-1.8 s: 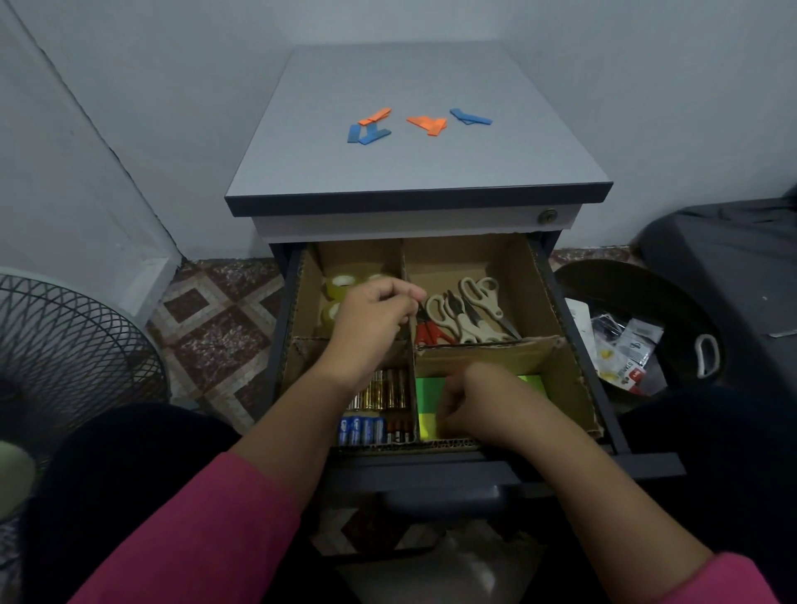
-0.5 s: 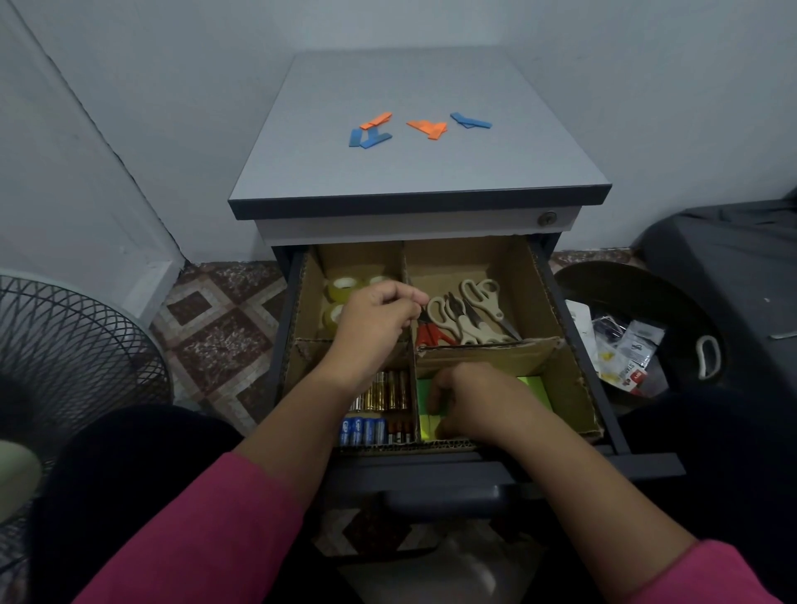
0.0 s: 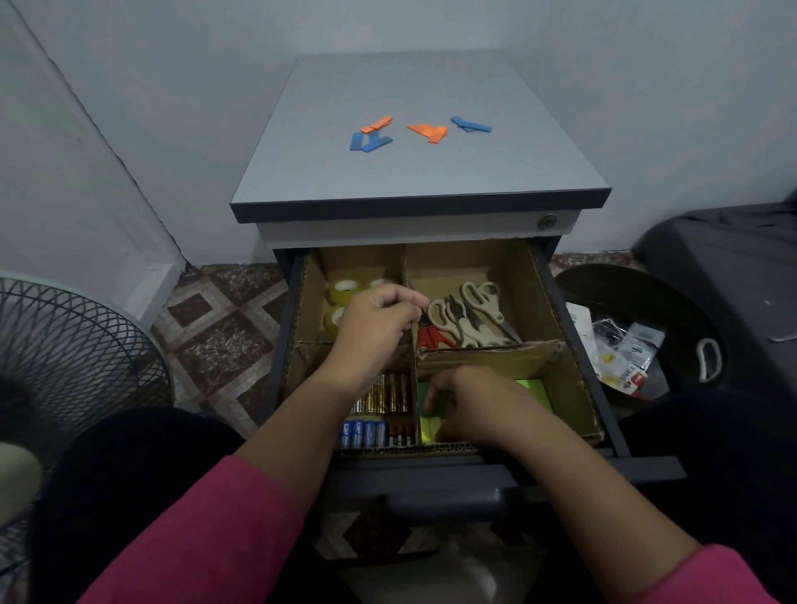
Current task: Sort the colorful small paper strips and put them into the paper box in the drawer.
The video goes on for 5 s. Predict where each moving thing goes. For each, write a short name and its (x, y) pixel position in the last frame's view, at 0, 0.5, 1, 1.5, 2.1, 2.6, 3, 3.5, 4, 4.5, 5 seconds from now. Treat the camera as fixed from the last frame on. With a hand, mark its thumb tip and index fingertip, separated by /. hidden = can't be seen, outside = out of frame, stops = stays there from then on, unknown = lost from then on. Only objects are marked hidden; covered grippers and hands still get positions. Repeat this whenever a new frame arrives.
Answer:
bunch of blue paper strips: (370, 142) (370, 142) (370, 142) (370, 142) (384, 139) (392, 143) (392, 132) (382, 125) (373, 118) (402, 147) (405, 289)
small bunch of blue paper strips: (471, 126) (471, 126) (471, 126) (471, 126) (469, 121) (463, 121) (464, 119) (464, 119) (478, 114) (496, 195) (518, 386)
left hand: (414, 304)/(433, 301) (414, 305)/(433, 304) (419, 310)/(436, 302) (359, 161)/(374, 145) (376, 145)/(371, 147) (385, 164)/(368, 158) (364, 131)/(358, 131) (389, 129)/(385, 128) (363, 121)/(360, 139) (389, 156)/(396, 167) (399, 287)/(407, 302)
right hand: (435, 435)/(423, 413) (436, 433)/(427, 412) (434, 379)/(425, 382) (443, 170)/(436, 170) (501, 117)/(488, 122) (469, 117)/(472, 126) (473, 114)/(474, 124) (473, 118)/(471, 127) (498, 120)/(495, 133) (510, 193)/(500, 201) (526, 384)/(527, 395)

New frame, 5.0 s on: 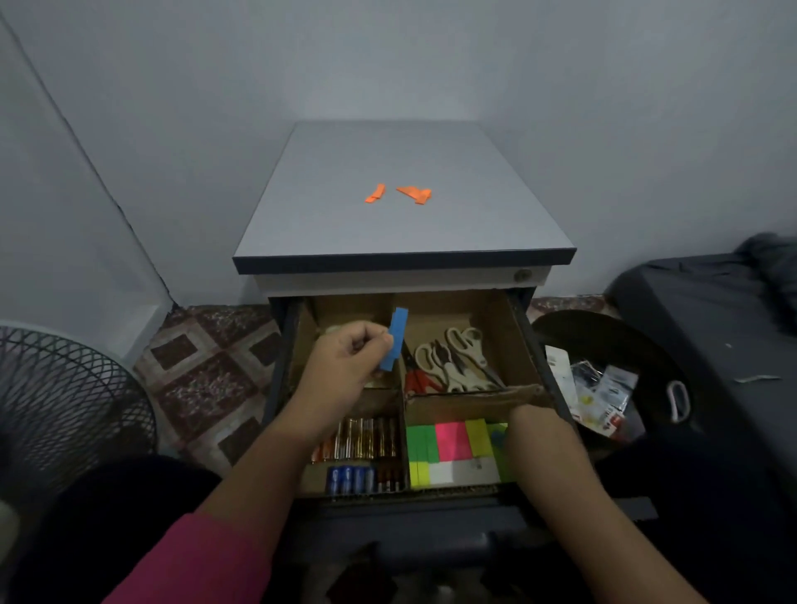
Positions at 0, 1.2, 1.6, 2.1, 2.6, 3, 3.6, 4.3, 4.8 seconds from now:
bunch of blue paper strips: (395, 338) (522, 460) (502, 450) stops
small bunch of blue paper strips: (502, 430) hidden hidden hidden (437, 471) stops
left hand: (389, 336)/(397, 350) (508, 427)/(521, 433) (438, 413)/(460, 408) (429, 398)/(447, 390) (426, 395)/(443, 388) (428, 395)/(446, 389) (430, 396)/(447, 388) (413, 372)/(429, 368) (413, 370)/(427, 365)
right hand: (509, 428)/(510, 439) (577, 393)/(560, 389) (519, 436)/(523, 446) (513, 442)/(512, 440) (447, 469)/(441, 454) (434, 460)/(431, 441) (435, 460)/(434, 441) (511, 429)/(512, 439) (511, 427)/(513, 438)

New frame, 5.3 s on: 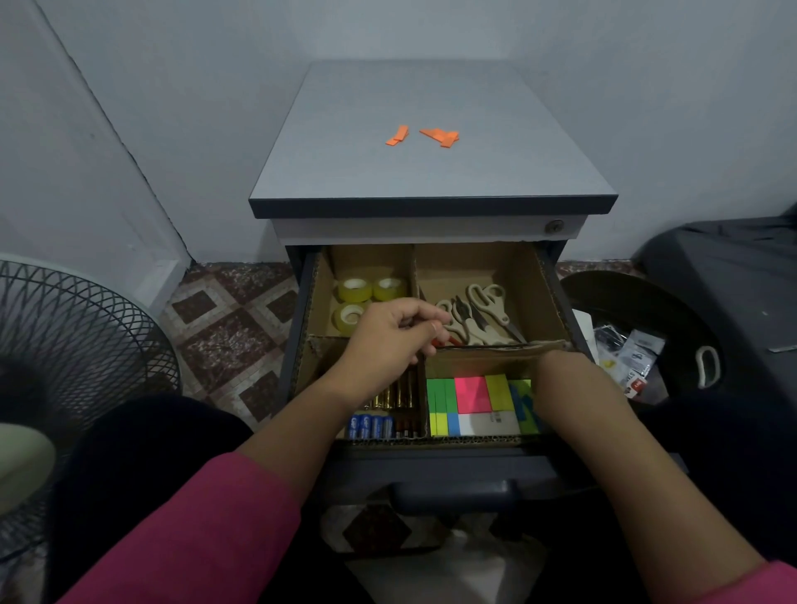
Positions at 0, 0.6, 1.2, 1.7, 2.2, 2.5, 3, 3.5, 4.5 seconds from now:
right hand: (541, 387)/(539, 390) (473, 408)/(472, 413) (466, 414)/(468, 416) (543, 371)/(535, 378) (534, 387)/(530, 390) (538, 383)/(536, 393) (481, 406)/(476, 413) (482, 407)/(475, 413) (534, 392)/(532, 398)

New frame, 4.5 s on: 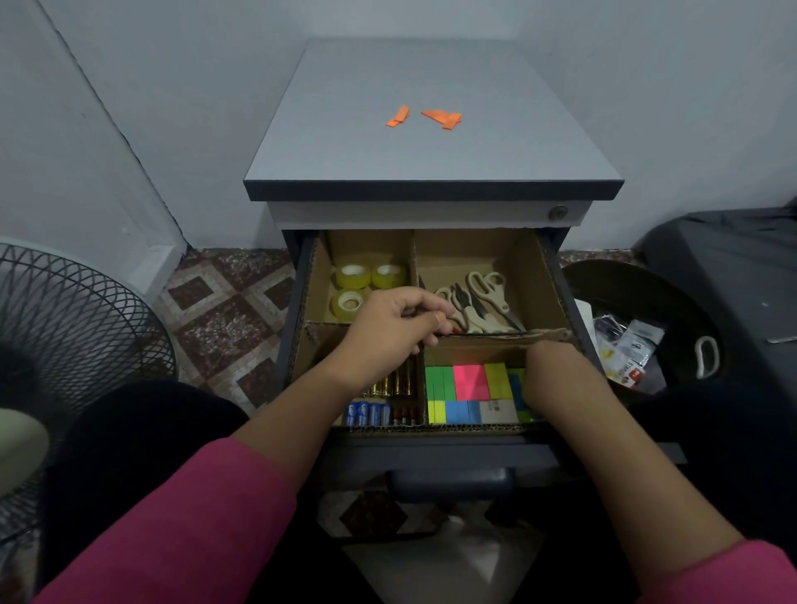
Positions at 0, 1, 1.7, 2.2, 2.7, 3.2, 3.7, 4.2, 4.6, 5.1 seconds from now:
bunch of blue paper strips: (518, 392) (518, 392) (481, 403) (476, 410) (474, 411) (472, 412) (472, 412) (476, 401) (470, 412) (466, 412)
right hand: (533, 381)/(531, 386) (537, 374)/(529, 375) (488, 392)/(485, 393) (478, 404)/(471, 400) (487, 404)/(479, 400) (530, 377)/(525, 380) (533, 380)/(528, 383) (486, 384)/(485, 389) (465, 394)/(474, 399) (464, 415)/(458, 398)

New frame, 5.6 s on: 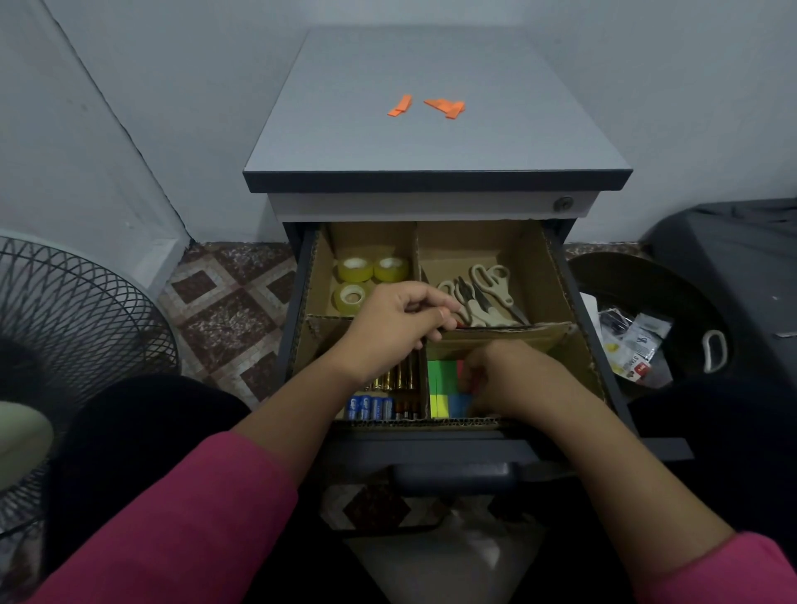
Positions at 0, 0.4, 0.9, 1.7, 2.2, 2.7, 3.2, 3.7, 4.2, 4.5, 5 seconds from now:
bunch of orange paper strips: (401, 105) (401, 105) (401, 105) (401, 105) (401, 105) (401, 105) (409, 99) (406, 101) (425, 102) (426, 99) (455, 233)
bunch of orange paper strips: (447, 107) (447, 107) (447, 107) (447, 107) (447, 107) (447, 107) (437, 98) (445, 100) (442, 104) (449, 109) (523, 259)
left hand: (442, 311)/(458, 308) (450, 352)/(472, 360) (462, 385)/(474, 393) (460, 371)/(469, 375) (434, 287)/(471, 289) (384, 128)/(387, 113) (407, 99)/(391, 110) (388, 103)/(395, 99) (414, 101)/(409, 107) (421, 106)/(423, 104) (445, 246)/(451, 241)
right hand: (467, 409)/(459, 393) (485, 407)/(473, 390) (479, 396)/(470, 383) (476, 394)/(474, 385) (486, 281)/(482, 283) (486, 112)/(487, 129) (440, 96)/(450, 102) (451, 90)/(453, 96) (443, 102)/(445, 108) (446, 106)/(451, 112) (511, 262)/(516, 268)

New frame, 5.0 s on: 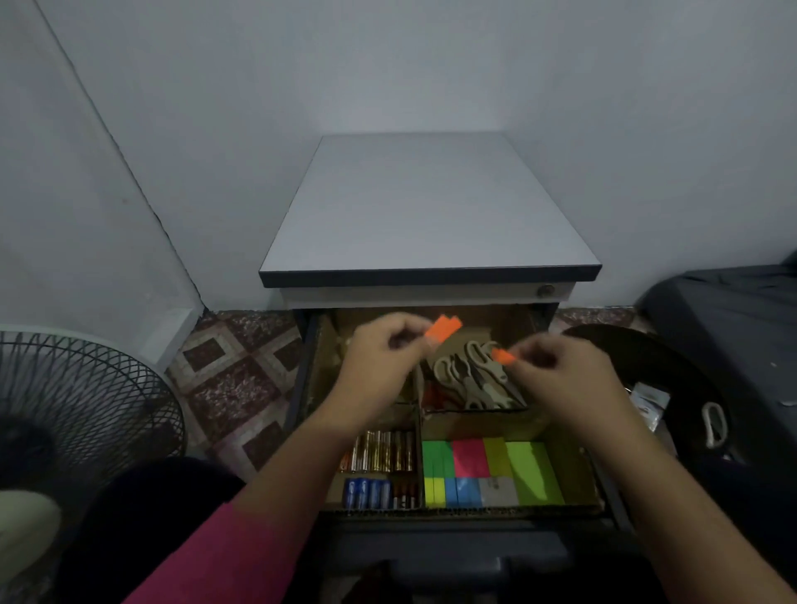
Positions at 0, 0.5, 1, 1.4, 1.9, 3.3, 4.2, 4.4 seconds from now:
bunch of orange paper strips: (443, 329) (428, 362) (532, 481) (542, 477) (529, 485) stops
bunch of orange paper strips: (503, 356) (523, 461) (544, 487) (544, 487) (544, 487) (488, 491) stops
left hand: (435, 340)/(441, 335) (421, 370)/(429, 362) (524, 458)/(530, 459) (524, 450)/(534, 457) (443, 421)/(464, 412) (436, 416)/(452, 412) stops
right hand: (495, 354)/(501, 360) (539, 458)/(536, 462) (586, 397)/(574, 419) (578, 412)/(566, 422) (552, 442)/(547, 452) (499, 476)/(508, 482) (530, 446)/(527, 458) (534, 448)/(530, 455)

